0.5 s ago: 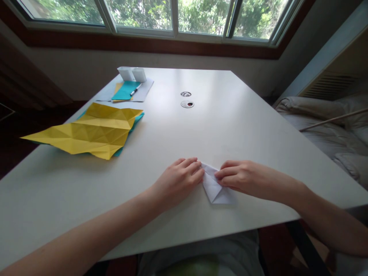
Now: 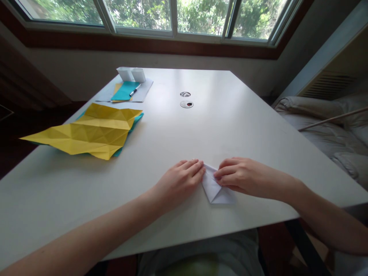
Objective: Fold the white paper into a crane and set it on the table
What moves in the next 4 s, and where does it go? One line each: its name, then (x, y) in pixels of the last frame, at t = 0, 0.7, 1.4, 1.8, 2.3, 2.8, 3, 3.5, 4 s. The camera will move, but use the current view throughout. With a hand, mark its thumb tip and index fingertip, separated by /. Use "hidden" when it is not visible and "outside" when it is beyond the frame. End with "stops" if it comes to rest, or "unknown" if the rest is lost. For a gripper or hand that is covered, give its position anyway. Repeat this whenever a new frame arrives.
white origami paper: (216, 186) (217, 188) (218, 189) (218, 189) (214, 169) (203, 155) (204, 155) (204, 157) (207, 160)
left hand: (199, 178)/(206, 171) (200, 179)/(207, 172) (198, 179)/(203, 176) (199, 179)/(204, 176) (204, 187)/(201, 167) (178, 161)/(185, 163) (178, 165)/(188, 166) (179, 173)/(190, 173) (199, 180)/(210, 171)
right hand: (223, 186)/(220, 190) (220, 170)/(208, 170) (239, 178)/(223, 179) (246, 182)/(231, 182) (220, 177)/(211, 164) (215, 161)/(203, 151) (215, 159)/(203, 151) (215, 157)/(203, 152) (211, 158)/(207, 141)

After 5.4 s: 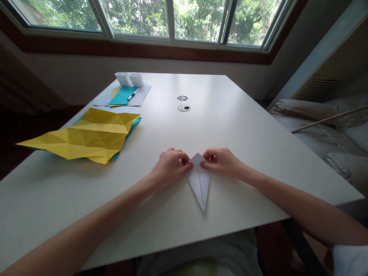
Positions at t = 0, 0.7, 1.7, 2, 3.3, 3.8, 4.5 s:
white origami paper: (200, 178) (199, 183) (199, 187) (198, 188) (198, 187) (198, 185) (204, 188)
left hand: (192, 165)/(189, 167) (187, 168)/(193, 169) (188, 181)/(195, 173) (187, 183)/(195, 173) (184, 177)/(192, 168) (186, 177)/(187, 170) (198, 170)/(194, 176)
right hand: (203, 164)/(204, 164) (209, 170)/(203, 170) (211, 173)/(210, 173) (213, 174)/(206, 171) (207, 175)/(204, 170) (209, 172)/(207, 171) (201, 167)/(206, 176)

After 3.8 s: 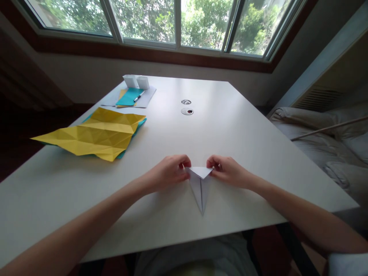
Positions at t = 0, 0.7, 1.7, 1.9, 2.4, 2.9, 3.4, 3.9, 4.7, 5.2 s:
white origami paper: (200, 184) (206, 186) (207, 180) (204, 173) (203, 163) (196, 157) (193, 152) (195, 160) (197, 170) (202, 165)
left hand: (190, 176)/(191, 170) (202, 169)/(198, 175) (201, 166)/(198, 175) (198, 163)/(195, 172) (195, 160)/(193, 167) (187, 155)/(188, 158) (181, 147)/(182, 150) (187, 163)/(182, 151) (191, 163)/(189, 165) (193, 161)/(194, 157)
right hand: (211, 172)/(209, 171) (204, 167)/(208, 176) (201, 172)/(205, 175) (199, 179)/(203, 186) (205, 175)/(205, 190) (209, 174)/(211, 188) (213, 167)/(216, 179) (215, 156)/(215, 161) (212, 152)/(211, 156) (216, 159)/(212, 160)

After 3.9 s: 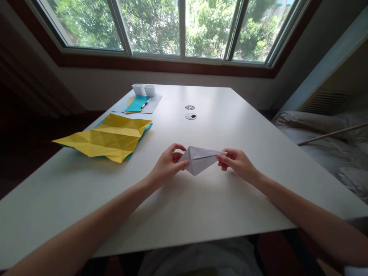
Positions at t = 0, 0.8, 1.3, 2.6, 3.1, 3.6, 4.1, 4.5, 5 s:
white origami paper: (198, 159) (200, 169) (205, 165) (196, 169) (202, 167) (203, 166) stops
left hand: (191, 162)/(186, 151) (195, 163)/(193, 165) (197, 161)/(198, 158) (191, 152)/(187, 152) (189, 169)/(200, 162) (187, 166)/(198, 165) (194, 174)/(198, 161) (193, 172)/(198, 162) (192, 172)/(198, 162)
right hand: (217, 156)/(218, 162) (215, 152)/(213, 156) (218, 160)/(215, 160) (211, 170)/(207, 168) (213, 175)/(208, 158) (217, 185)/(212, 176) (217, 186)/(212, 176) (214, 192)/(214, 177) (215, 190)/(213, 185)

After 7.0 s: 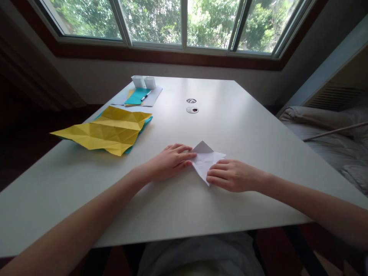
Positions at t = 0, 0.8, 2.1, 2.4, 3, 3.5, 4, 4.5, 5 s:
white origami paper: (205, 162) (205, 153) (206, 152) (209, 149) (209, 158) (208, 161) (207, 161) (205, 163) (205, 164)
left hand: (191, 162)/(198, 157) (207, 187)/(209, 177) (214, 191)/(217, 174) (214, 192)/(216, 176) (196, 152)/(196, 147) (193, 154)/(195, 157) (191, 154)/(196, 153) (185, 158)/(195, 153) (187, 156)/(192, 156)
right hand: (214, 181)/(210, 183) (213, 164)/(212, 166) (216, 156)/(207, 151) (215, 143)/(218, 148) (213, 149)/(214, 154) (214, 156)/(211, 151) (216, 156)/(211, 151) (219, 159)/(212, 157) (219, 159)/(211, 156)

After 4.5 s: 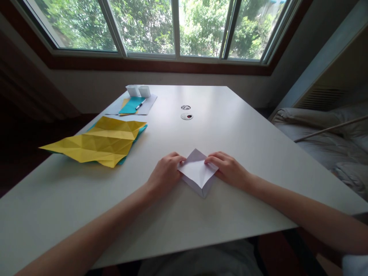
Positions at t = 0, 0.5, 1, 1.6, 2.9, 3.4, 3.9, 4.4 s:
white origami paper: (198, 172) (199, 173) (198, 171) (198, 171) (199, 163) stops
left hand: (178, 167)/(188, 162) (180, 165)/(185, 164) (184, 159)/(183, 160) (184, 159)/(179, 164) (193, 167)/(196, 158) (196, 174)/(196, 157) (198, 176)/(196, 158) (208, 190)/(212, 171)
right hand: (212, 166)/(205, 165) (212, 167)/(204, 164) (207, 166)/(211, 157) (207, 165)/(212, 156) (208, 162)/(205, 155) (207, 165)/(200, 159) (209, 159)/(206, 150) (209, 159)/(206, 155)

